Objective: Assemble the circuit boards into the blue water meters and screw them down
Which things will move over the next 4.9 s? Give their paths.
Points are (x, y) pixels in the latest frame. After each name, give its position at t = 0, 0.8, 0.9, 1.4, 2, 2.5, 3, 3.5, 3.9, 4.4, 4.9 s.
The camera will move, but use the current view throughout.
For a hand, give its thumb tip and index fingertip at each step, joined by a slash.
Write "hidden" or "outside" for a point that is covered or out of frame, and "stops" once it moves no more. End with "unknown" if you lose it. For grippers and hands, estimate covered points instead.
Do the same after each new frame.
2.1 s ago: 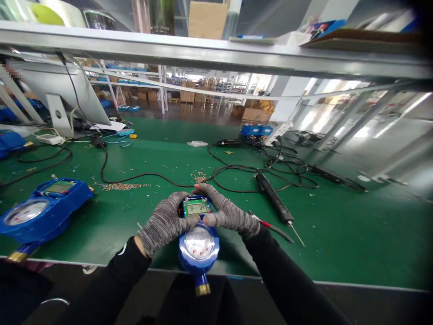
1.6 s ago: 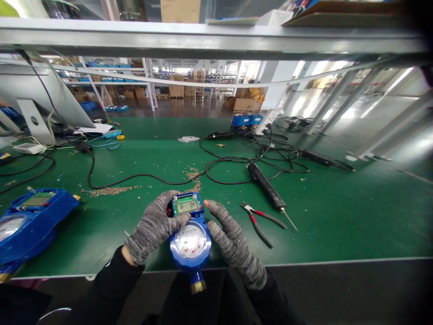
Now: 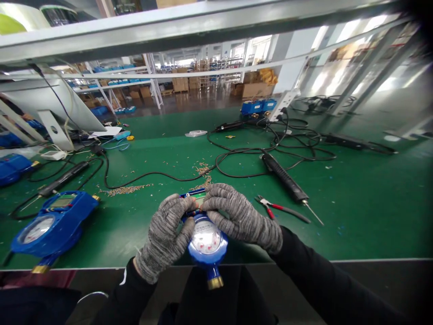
black corded electric screwdriver: (284, 178) (284, 178) (284, 178) (283, 177) (314, 151) (287, 138) (259, 142) (245, 147) (248, 146) (326, 152) (328, 158)
left hand: (189, 220)/(195, 201) (189, 221)/(194, 204) (189, 220)/(193, 204) (188, 220)/(194, 207) (191, 223)/(200, 210) (191, 223)/(200, 210) (191, 223)/(200, 209) (191, 222)/(197, 206) (191, 221)/(198, 206) (199, 215)/(196, 201) (200, 214)/(202, 207)
right hand: (211, 216)/(202, 210) (204, 211)/(199, 209) (198, 212)/(197, 209) (271, 178)/(279, 167) (326, 143)/(303, 139) (307, 116)/(289, 109) (249, 132)/(252, 133) (233, 139)/(237, 140) (236, 138)/(241, 139) (412, 109)/(345, 112) (407, 119)/(335, 125)

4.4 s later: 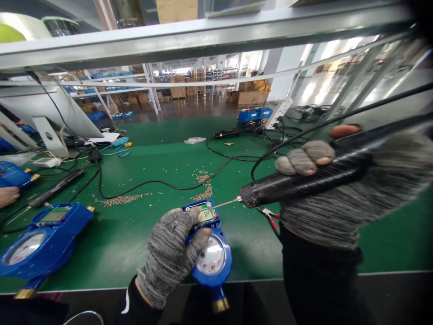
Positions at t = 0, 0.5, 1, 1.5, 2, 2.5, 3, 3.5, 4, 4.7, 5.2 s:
blue water meter with LCD circuit board: (209, 247) (209, 246) (209, 247) (209, 246) (209, 247) (209, 247) (209, 248) (210, 247) (211, 248) (211, 249) (203, 231)
black corded electric screwdriver: (335, 169) (344, 179) (347, 184) (359, 186) (376, 180) (370, 178) (363, 160) (270, 140) (224, 143) (188, 148) (219, 137)
left hand: (202, 230)/(198, 214) (204, 229)/(205, 221) (203, 229)/(206, 222) (203, 229)/(204, 221) (203, 229)/(204, 222) (203, 229)/(205, 221) (205, 235)/(202, 214) (200, 235)/(202, 217) (199, 235)/(201, 218) (202, 240)/(201, 219) (220, 271)/(221, 251)
right hand: (427, 133)/(355, 131) outside/(349, 146) outside/(346, 147) unknown

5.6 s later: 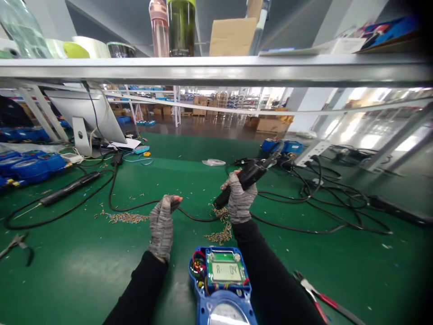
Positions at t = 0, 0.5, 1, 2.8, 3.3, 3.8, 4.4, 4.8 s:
blue water meter with LCD circuit board: (223, 293) (223, 293) (223, 293) (238, 295) (237, 300) (225, 304) (222, 311) (224, 307)
black corded electric screwdriver: (241, 181) (263, 180) (275, 181) (290, 195) (290, 190) (294, 217) (299, 251) (299, 251)
left hand: (169, 201)/(178, 200) (204, 221)/(199, 208) (203, 218)/(204, 217) (230, 280)/(241, 252) (223, 283)/(233, 252) (190, 260)/(205, 248) (207, 264)/(213, 256) (199, 264)/(203, 251)
right hand: (231, 173)/(235, 173) (261, 167)/(256, 168) (278, 165)/(266, 166) (294, 169)/(283, 172) (305, 172)/(281, 166) (273, 215)/(285, 208) (236, 311)/(241, 252) (233, 317)/(234, 251)

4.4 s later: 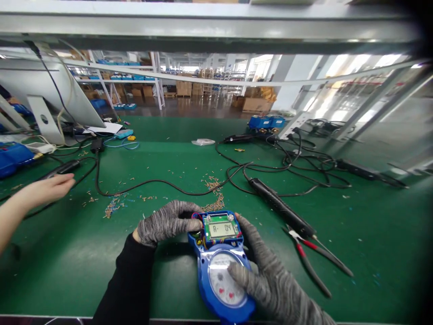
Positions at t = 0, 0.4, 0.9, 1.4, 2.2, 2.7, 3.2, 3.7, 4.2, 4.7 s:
left hand: (207, 227)/(211, 221) (199, 228)/(201, 218) (183, 245)/(192, 234) (191, 250)/(202, 228) (198, 245)/(202, 230) (188, 245)/(196, 227) (190, 246)/(197, 227) (191, 243)/(197, 230) (187, 254)/(199, 238) (191, 250)/(199, 235)
right hand: (235, 258)/(236, 214) (233, 263)/(229, 214) (241, 262)/(229, 212) (248, 263)/(229, 212) (244, 264)/(228, 213) (245, 265)/(228, 213) (246, 265)/(230, 214) (244, 263)/(229, 213) stops

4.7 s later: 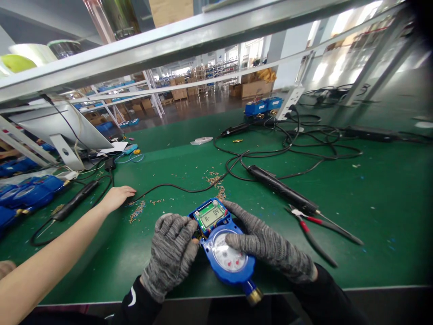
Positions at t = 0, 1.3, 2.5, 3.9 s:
blue water meter with LCD circuit board: (224, 243) (224, 243) (227, 243) (205, 249)
left hand: (191, 238)/(197, 225) (189, 234)/(196, 223) (188, 239)/(185, 224) (194, 272)/(185, 255)
right hand: (230, 240)/(221, 203) (237, 239)/(222, 202) (238, 232)/(226, 211) (224, 245)/(225, 212)

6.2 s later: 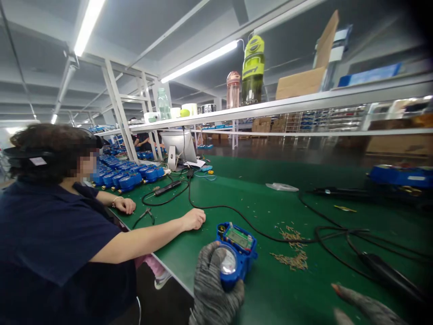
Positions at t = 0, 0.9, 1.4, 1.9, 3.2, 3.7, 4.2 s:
blue water meter with LCD circuit board: (233, 255) (207, 240) stops
pile of small brass screws: (293, 249) (293, 249) (297, 258) (298, 265) (305, 258) stops
left hand: (210, 218)/(213, 218) (286, 276)/(274, 254) (278, 250)/(277, 247) (281, 250)/(283, 249) (295, 261)/(297, 260) (297, 297)/(296, 290) (272, 255)/(272, 252)

